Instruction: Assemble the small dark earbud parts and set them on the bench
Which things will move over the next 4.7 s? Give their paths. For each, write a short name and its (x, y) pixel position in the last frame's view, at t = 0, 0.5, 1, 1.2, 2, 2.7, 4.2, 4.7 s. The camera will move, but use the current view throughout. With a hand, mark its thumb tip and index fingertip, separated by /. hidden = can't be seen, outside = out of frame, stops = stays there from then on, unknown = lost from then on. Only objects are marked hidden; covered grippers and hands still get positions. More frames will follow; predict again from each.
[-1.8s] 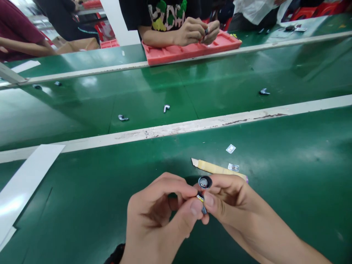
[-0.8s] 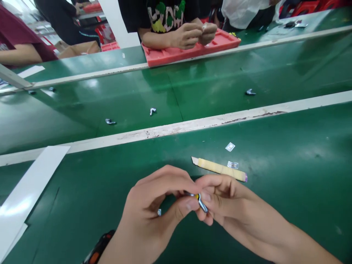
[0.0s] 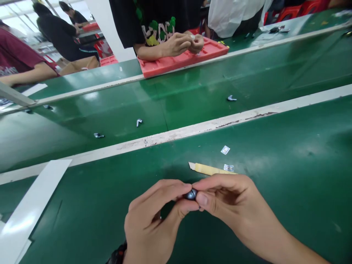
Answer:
dark earbud: (191, 195) (194, 193) (190, 194) (192, 196) (194, 201) (196, 203) (197, 206) (196, 206)
left hand: (193, 199)/(195, 194) (193, 201)/(200, 191) (191, 197)/(196, 190) (195, 202)/(199, 191) (190, 205)/(203, 196) (193, 207)/(205, 198) (193, 211)/(208, 202) (193, 213)/(207, 203)
right hand: (195, 197)/(194, 193) (197, 201)/(201, 193) (193, 198)/(193, 220) (195, 197)/(196, 229) (195, 206)/(196, 234) (198, 207)/(195, 234) (202, 210)/(202, 244) (203, 213)/(205, 241)

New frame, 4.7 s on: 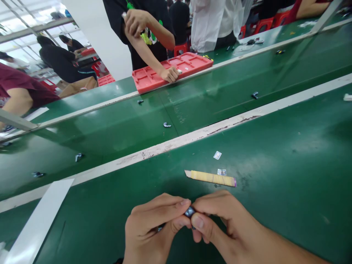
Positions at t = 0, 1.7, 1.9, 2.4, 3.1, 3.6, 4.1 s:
dark earbud: (189, 212) hidden (175, 205) (173, 218) (179, 217) (175, 208) (171, 199)
right hand: (195, 217)/(200, 245) (180, 196)/(177, 182) (169, 210)/(175, 207) (163, 225)/(183, 230) (188, 218)/(191, 235) (199, 224)/(190, 230) (171, 197)/(178, 206)

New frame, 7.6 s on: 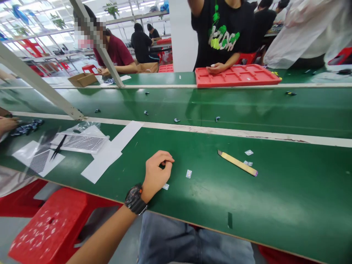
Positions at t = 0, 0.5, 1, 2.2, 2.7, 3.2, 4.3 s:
yellow utility knife: (238, 163) (238, 163) (231, 163) (256, 165) (256, 165) (261, 165) (229, 163)
small white sticker sheet: (248, 163) (248, 163) (248, 163) (248, 163) hidden hidden (208, 170)
left hand: (167, 161)/(175, 165) (167, 160)/(174, 165) (172, 162)/(182, 167) (183, 147)/(188, 156) unknown

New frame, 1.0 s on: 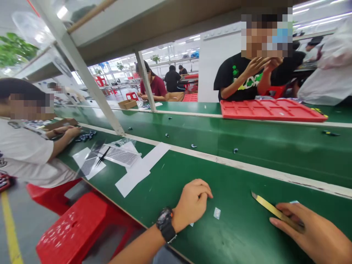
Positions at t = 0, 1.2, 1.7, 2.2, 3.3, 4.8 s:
yellow utility knife: (275, 212) (318, 222) (324, 224) (334, 227) (282, 209) (290, 219)
small white sticker sheet: (298, 216) (298, 216) hidden hidden (244, 213) (192, 219)
left hand: (201, 192)/(213, 202) (215, 179)/(220, 190) unknown
right hand: (270, 215)/(273, 211) (309, 221)/(308, 218) (302, 221)/(298, 217) (307, 221)/(293, 218) (255, 211)/(253, 219) (269, 210)/(261, 222)

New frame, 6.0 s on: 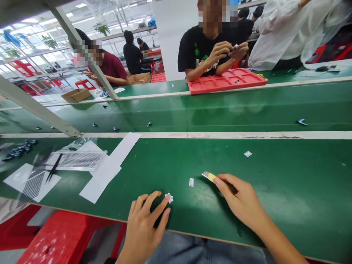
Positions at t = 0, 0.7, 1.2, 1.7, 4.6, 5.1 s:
yellow utility knife: (213, 179) (215, 179) (205, 180) (206, 180) hidden hidden
left hand: (164, 207)/(171, 198) (188, 178)/(193, 183) (187, 179)/(190, 186) (187, 179)/(191, 186) unknown
right hand: (215, 180)/(212, 184) (214, 177)/(212, 181) (206, 177)/(204, 181) (206, 177)/(205, 184) unknown

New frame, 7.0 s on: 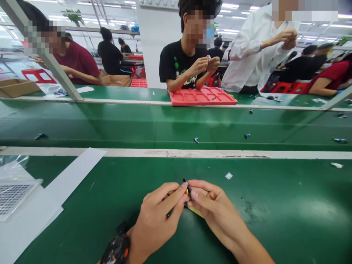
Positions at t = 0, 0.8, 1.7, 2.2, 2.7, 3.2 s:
dark earbud with yellow insert: (188, 190) (190, 191) (195, 180) stops
left hand: (181, 195)/(190, 188) (181, 197)/(192, 193) (186, 205)/(191, 182) (191, 207)/(196, 184) (193, 206)/(198, 182) (195, 207)/(199, 187)
right hand: (193, 194)/(187, 185) (193, 193)/(189, 191) (199, 181)/(193, 180) (201, 182)/(197, 180) stops

